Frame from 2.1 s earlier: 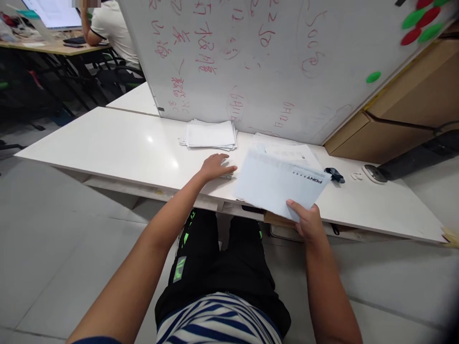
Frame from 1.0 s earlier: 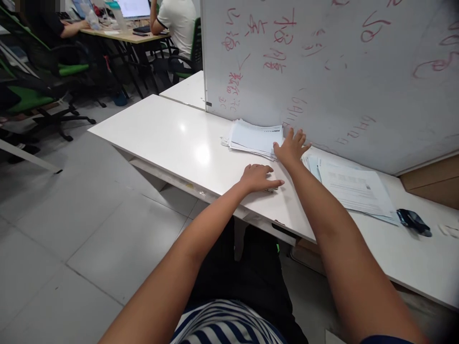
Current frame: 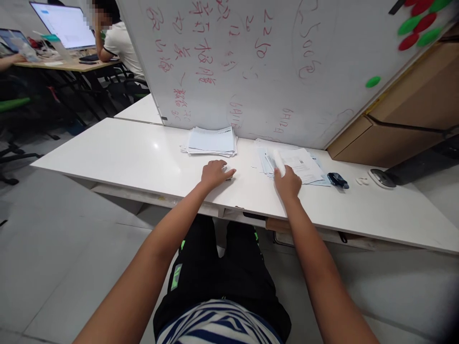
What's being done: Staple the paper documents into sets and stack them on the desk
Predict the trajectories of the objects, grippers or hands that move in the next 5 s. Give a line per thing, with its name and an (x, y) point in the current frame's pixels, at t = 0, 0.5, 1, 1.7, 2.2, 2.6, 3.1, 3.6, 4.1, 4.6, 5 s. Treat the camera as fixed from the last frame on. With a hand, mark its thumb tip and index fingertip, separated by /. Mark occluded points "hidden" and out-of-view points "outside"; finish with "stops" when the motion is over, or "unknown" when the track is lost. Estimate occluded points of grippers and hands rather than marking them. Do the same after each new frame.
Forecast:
beige stapler: (225, 173) (226, 172) (226, 172) (220, 181) stops
white paper set with black logo: (296, 165) (294, 164) (305, 161) (273, 206) (264, 225) (258, 235) (251, 223) (266, 190) (264, 191) (266, 197) (264, 194)
single printed sheet with barcode: hidden hidden hidden (297, 165) (297, 165) (297, 165) (297, 165) (297, 165) (297, 165) (291, 165) (321, 143)
left hand: (234, 171)/(226, 166) (235, 171)/(228, 165) (234, 168)/(226, 165) (214, 181)/(242, 191) (235, 215)/(236, 212) (232, 226)/(233, 221) (226, 219)/(210, 200) (244, 189)/(243, 188) (240, 192)/(240, 191) (242, 196)/(242, 194) (241, 194)/(240, 190)
right hand: (277, 170)/(283, 167) (287, 170)/(288, 168) (310, 170)/(304, 168) (303, 207)/(300, 202) (295, 223)/(286, 216) (287, 230)/(273, 231) (273, 227)/(269, 221) (273, 197)/(271, 192) (305, 185)/(287, 186) (284, 178)/(280, 178) (343, 163)/(338, 158)

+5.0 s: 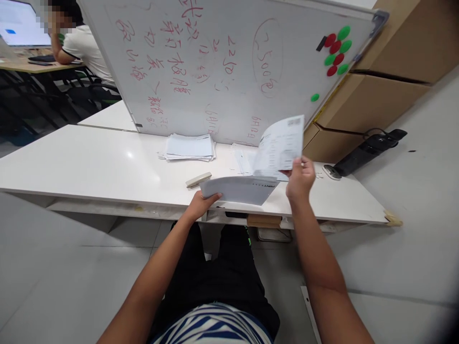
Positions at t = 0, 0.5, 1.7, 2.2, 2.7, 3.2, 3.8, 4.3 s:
white paper set with black logo: (239, 190) (236, 188) (234, 181) stops
single printed sheet with barcode: (280, 145) (251, 170) (245, 167) hidden hidden hidden hidden hidden
left hand: (220, 195)/(220, 191) (220, 193)/(218, 191) (219, 186)/(216, 178) (219, 187)/(217, 183) stops
right hand: (298, 160)/(295, 157) (273, 193)/(272, 191) (269, 185)/(263, 176) (244, 185)/(245, 182) stops

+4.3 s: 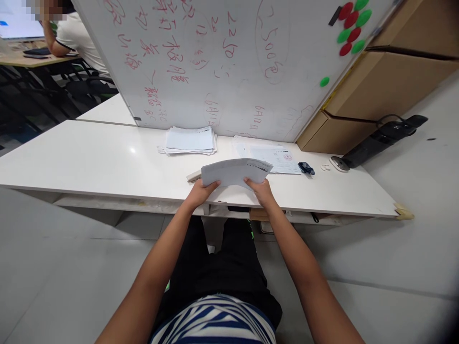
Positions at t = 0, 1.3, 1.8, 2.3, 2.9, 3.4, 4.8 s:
beige stapler: (195, 176) (203, 172) stops
white paper set with black logo: (235, 172) (240, 166) (241, 169) (243, 167) (230, 180) stops
left hand: (220, 181)/(218, 178) (200, 170)/(202, 167) (200, 170)/(203, 168) (198, 170)/(201, 164) (198, 170)/(202, 164) (200, 170)/(202, 165) (214, 158)/(213, 156)

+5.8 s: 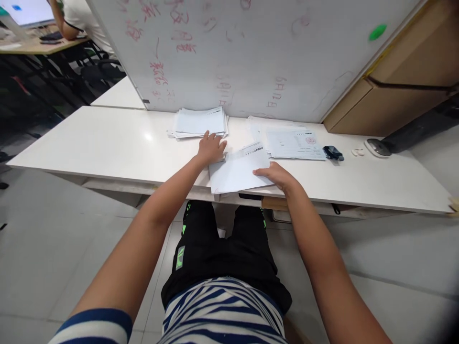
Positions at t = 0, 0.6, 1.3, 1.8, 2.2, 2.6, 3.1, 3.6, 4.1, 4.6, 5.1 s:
white paper set with black logo: (241, 169) (259, 146) (251, 154) (254, 151) (229, 114) (196, 120) stops
right hand: (253, 172)/(253, 167) (268, 161)/(271, 158) (264, 164)/(264, 162) (265, 163)/(269, 161) (236, 127)/(242, 123) (210, 126)/(215, 118) (247, 137)/(253, 127) (268, 155)/(279, 146) (269, 154)/(279, 146) (275, 153)/(278, 150) (283, 154)/(278, 157)

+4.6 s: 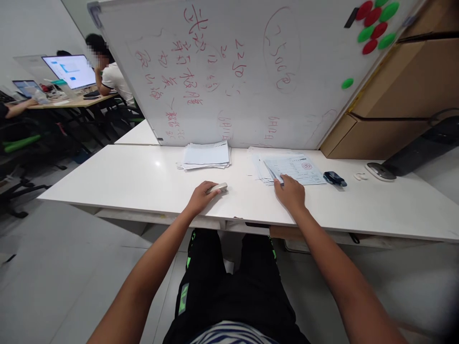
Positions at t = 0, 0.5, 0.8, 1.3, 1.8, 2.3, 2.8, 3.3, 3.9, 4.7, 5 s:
printed forms with red stamp: (296, 170) (290, 169) (290, 171) (289, 170) (291, 185) (275, 240) (279, 243) (284, 231) (262, 182) (265, 194) (266, 197)
left hand: (219, 190)/(219, 187) (217, 188)/(218, 184) (218, 190)/(217, 184) (218, 190)/(215, 180) (281, 185)/(286, 187) (254, 228)/(252, 225) (243, 236)/(247, 236) (242, 226)/(243, 225) (236, 195)/(238, 190) (246, 200)/(247, 194) (248, 198)/(247, 192)
right hand: (278, 181)/(280, 177) (285, 182)/(281, 184) (284, 182)/(281, 183) (284, 183)/(281, 182) (281, 210)/(274, 207) (299, 252)/(299, 245) (309, 254)/(304, 249) (313, 244)/(312, 235) (279, 195)/(290, 180) (283, 200)/(285, 193) (276, 203)/(276, 192)

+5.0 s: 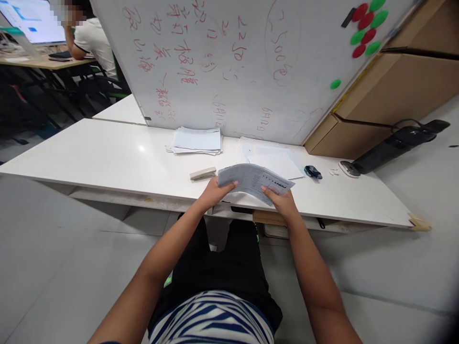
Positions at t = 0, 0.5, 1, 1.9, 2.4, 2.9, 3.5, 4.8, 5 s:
beige stapler: (203, 174) (203, 174) (209, 174) (218, 180) (224, 184) (223, 184) (224, 187) (220, 182) (220, 182)
printed forms with red stamp: (253, 182) (253, 184) (256, 204) (236, 209) (240, 207) (240, 208) (239, 209) (280, 223) (280, 224)
left hand: (237, 181)/(236, 176) (234, 181)/(234, 174) (211, 167)/(212, 166) unknown
right hand: (262, 187)/(263, 178) (264, 191)/(264, 187) (267, 205)/(267, 201) (249, 208)/(246, 203) (253, 206)/(252, 200) (253, 206)/(251, 201) (251, 207)/(250, 203) (296, 222)/(294, 213) (296, 222)/(293, 213)

